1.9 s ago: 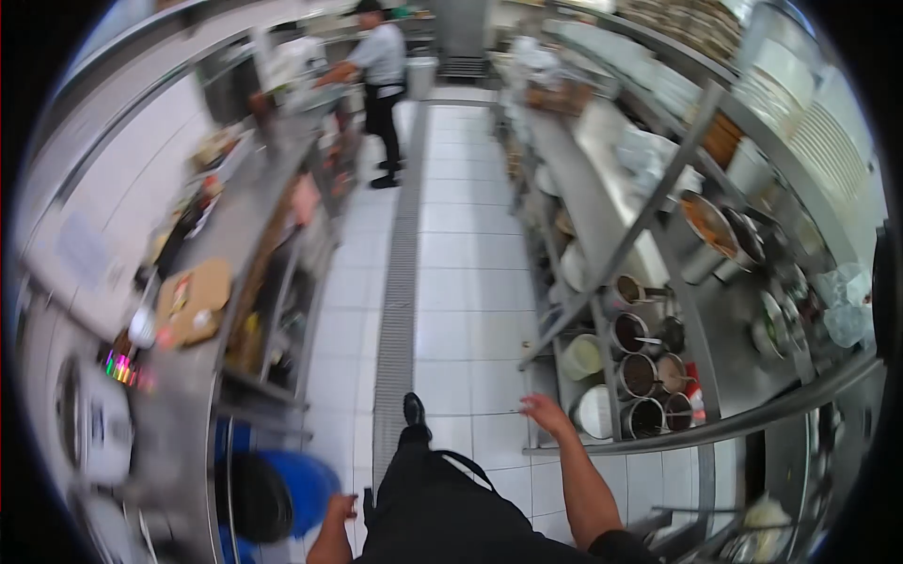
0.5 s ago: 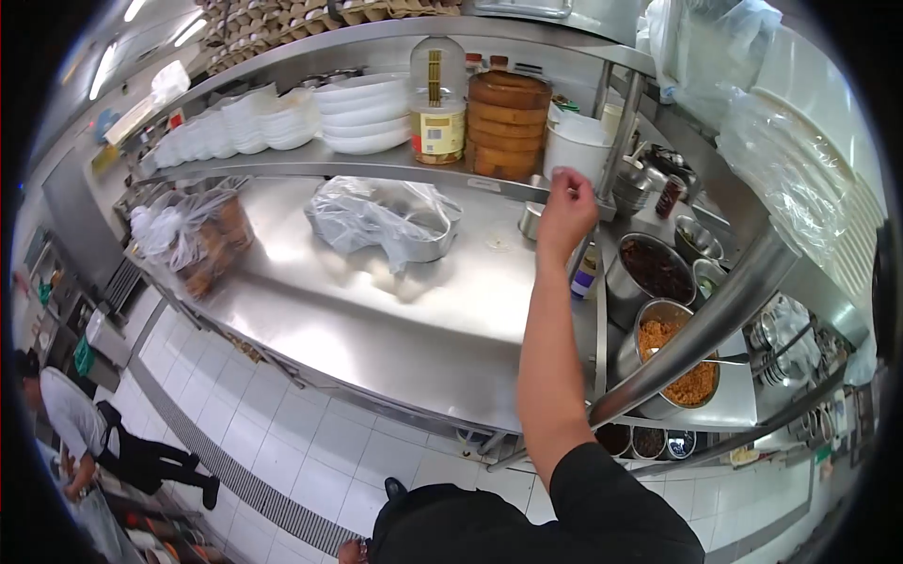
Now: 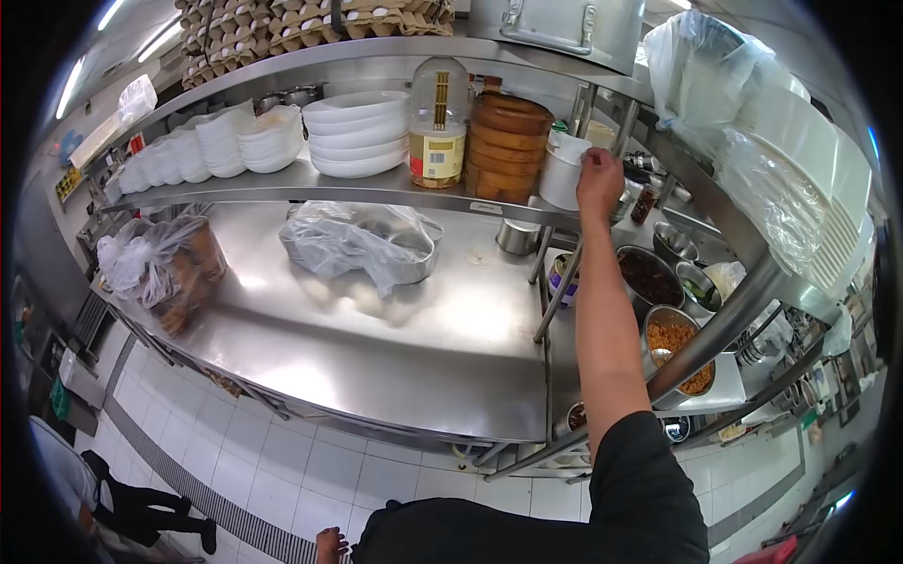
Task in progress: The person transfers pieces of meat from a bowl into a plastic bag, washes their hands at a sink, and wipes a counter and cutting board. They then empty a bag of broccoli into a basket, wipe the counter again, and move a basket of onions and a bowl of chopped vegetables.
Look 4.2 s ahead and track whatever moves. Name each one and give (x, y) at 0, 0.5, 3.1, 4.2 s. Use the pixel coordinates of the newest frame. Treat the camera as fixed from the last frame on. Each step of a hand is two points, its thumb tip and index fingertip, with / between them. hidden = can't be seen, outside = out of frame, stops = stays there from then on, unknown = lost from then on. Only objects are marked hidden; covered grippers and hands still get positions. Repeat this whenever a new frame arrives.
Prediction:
white paper tissue: (573, 147) (580, 148) hidden (760, 526)
right hand: (588, 157)/(592, 153) (595, 153)/(607, 142) unknown

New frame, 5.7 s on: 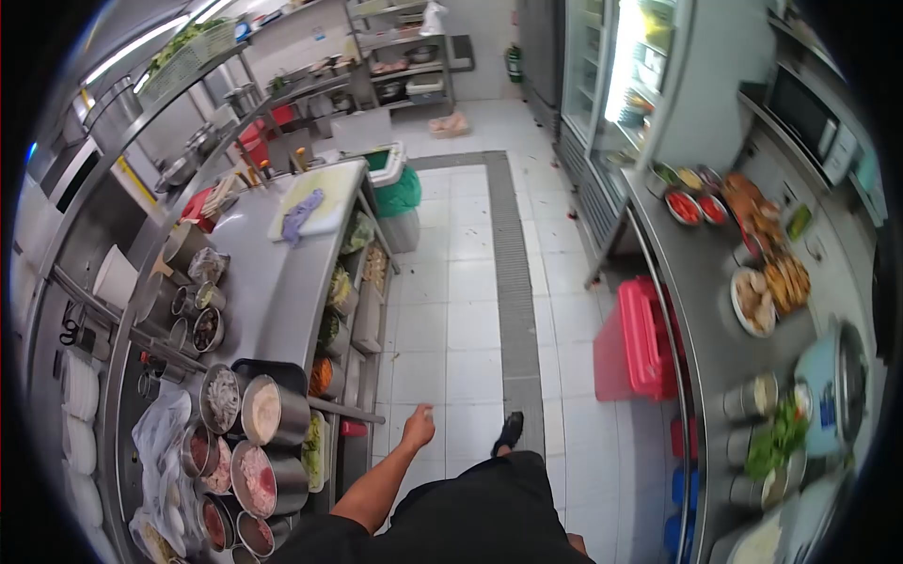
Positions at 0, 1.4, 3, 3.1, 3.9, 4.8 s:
purple cleaning cloth: (301, 216) (299, 216) (431, 350) (445, 328) (297, 265) (249, 200)
left hand: (428, 415)/(429, 409) (309, 184)/(301, 184) (405, 356)/(404, 360) (410, 349)/(410, 348) (298, 237)/(285, 246) (252, 180)/(246, 185)
right hand: (564, 528)/(562, 528) (476, 217)/(480, 224) (370, 202)/(374, 207) (370, 204)/(375, 208) (394, 182)/(400, 186) (449, 152)/(454, 157)

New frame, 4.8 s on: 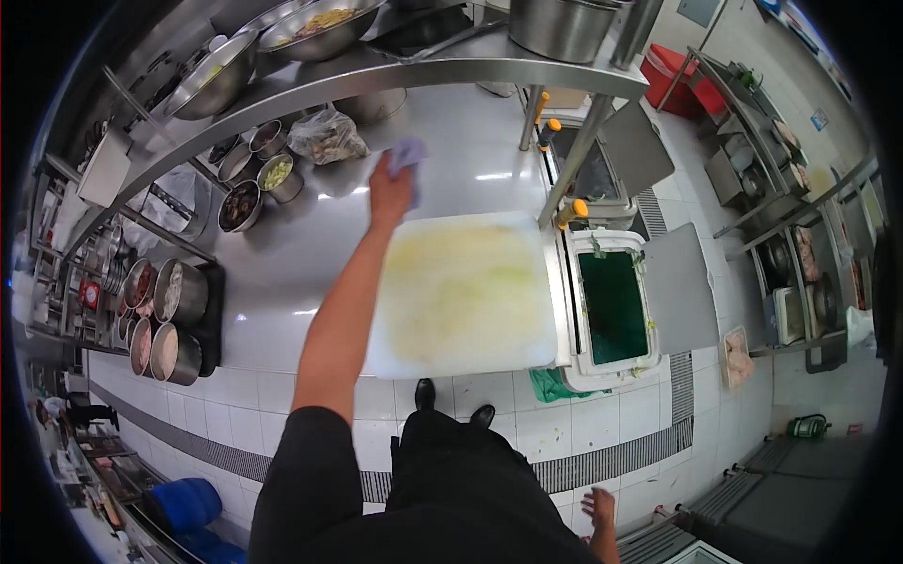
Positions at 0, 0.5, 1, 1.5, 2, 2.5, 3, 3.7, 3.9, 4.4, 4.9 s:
purple cleaning cloth: (406, 166) (503, 187) (353, 258) (362, 554) (344, 420) (331, 296) (244, 406) outside outside outside outside
left hand: (406, 168)/(403, 154) (494, 203)/(499, 187) (349, 294)/(351, 271) (350, 544)/(353, 544) (320, 475)/(299, 451) outside (313, 540)/(320, 538) outside outside outside outside
right hand: (594, 490)/(590, 490) (560, 484)/(558, 486) (553, 441)/(553, 444) (544, 402)/(542, 401) (323, 424)/(327, 424) (286, 319)/(292, 290) (218, 434)/(222, 427) (236, 473)/(239, 471) (242, 488)/(246, 487) (245, 551)/(249, 544) (273, 489)/(282, 483)

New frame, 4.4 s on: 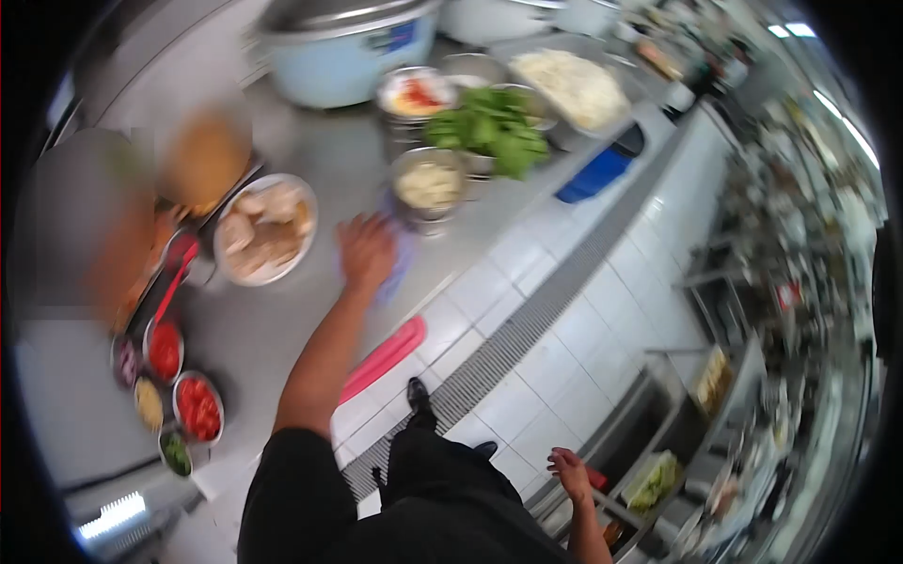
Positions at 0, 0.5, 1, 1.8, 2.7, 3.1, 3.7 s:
purple cleaning cloth: (384, 257) (482, 423) outside outside stops
left hand: (387, 236)/(384, 221) (521, 429)/(509, 423) (580, 541)/(582, 529) (545, 458)/(537, 451) (474, 525)/(473, 516) (454, 537)/(454, 527) outside/(446, 561)
right hand: (556, 454)/(552, 452) (555, 534)/(548, 531) outside outside (319, 559)/(317, 552) (303, 541)/(303, 534) (304, 563)/(303, 556)

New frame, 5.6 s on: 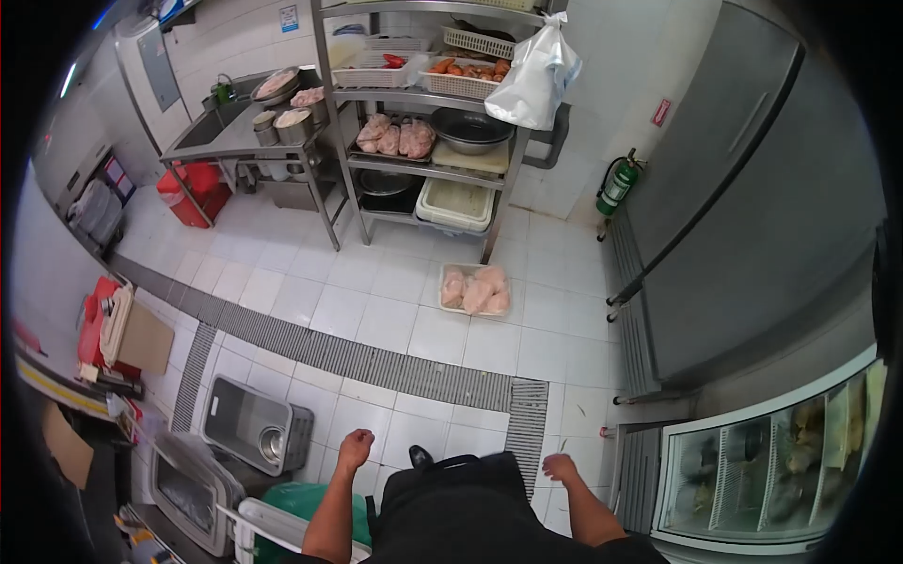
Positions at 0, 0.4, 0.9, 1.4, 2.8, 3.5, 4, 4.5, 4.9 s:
white perforated plastic basket: (454, 203) (454, 203) (454, 203) (450, 203) outside outside stops
left hand: (370, 436)/(369, 436) (352, 411)/(354, 415) (454, 401)/(456, 414) (460, 366)/(461, 378) outside outside outside outside outside
right hand: (542, 463)/(540, 463) (504, 309)/(503, 313) (476, 209)/(479, 217) (475, 205)/(476, 208) outside outside outside outside outside

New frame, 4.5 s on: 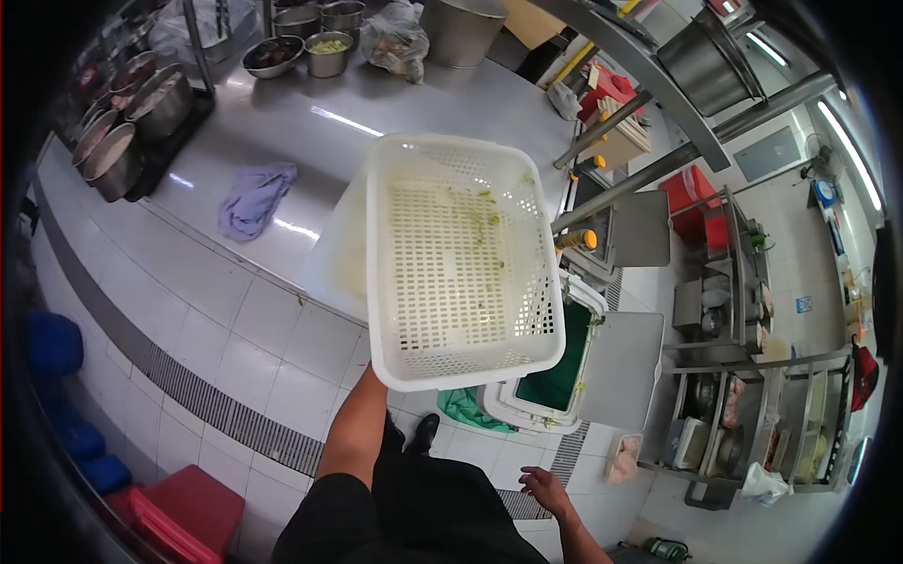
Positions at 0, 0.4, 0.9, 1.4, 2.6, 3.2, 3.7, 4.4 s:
purple cleaning cloth: (255, 200) (255, 200) (255, 200) (255, 200) (224, 195) (174, 162) stops
white perforated plastic basket: (463, 261) (463, 261) (436, 284) (446, 285) (438, 286) stops
clear plastic bag of broccoli: hidden (313, 441) (238, 491) (457, 268) (437, 256) (438, 257) (448, 257) (454, 257)
left hand: (408, 321)/(411, 315) (275, 439)/(279, 426) (148, 535)/(146, 517) (407, 254)/(414, 262) (214, 184)/(215, 174) (323, 168)/(333, 159) (408, 298)/(413, 290) (438, 300)/(444, 295)
right hand: (527, 478)/(523, 472) (551, 409)/(537, 401) (571, 270)/(572, 259) (592, 288)/(588, 282) (471, 325)/(467, 325) (464, 304)/(473, 278) (495, 299)/(497, 294) (467, 311)/(466, 304)

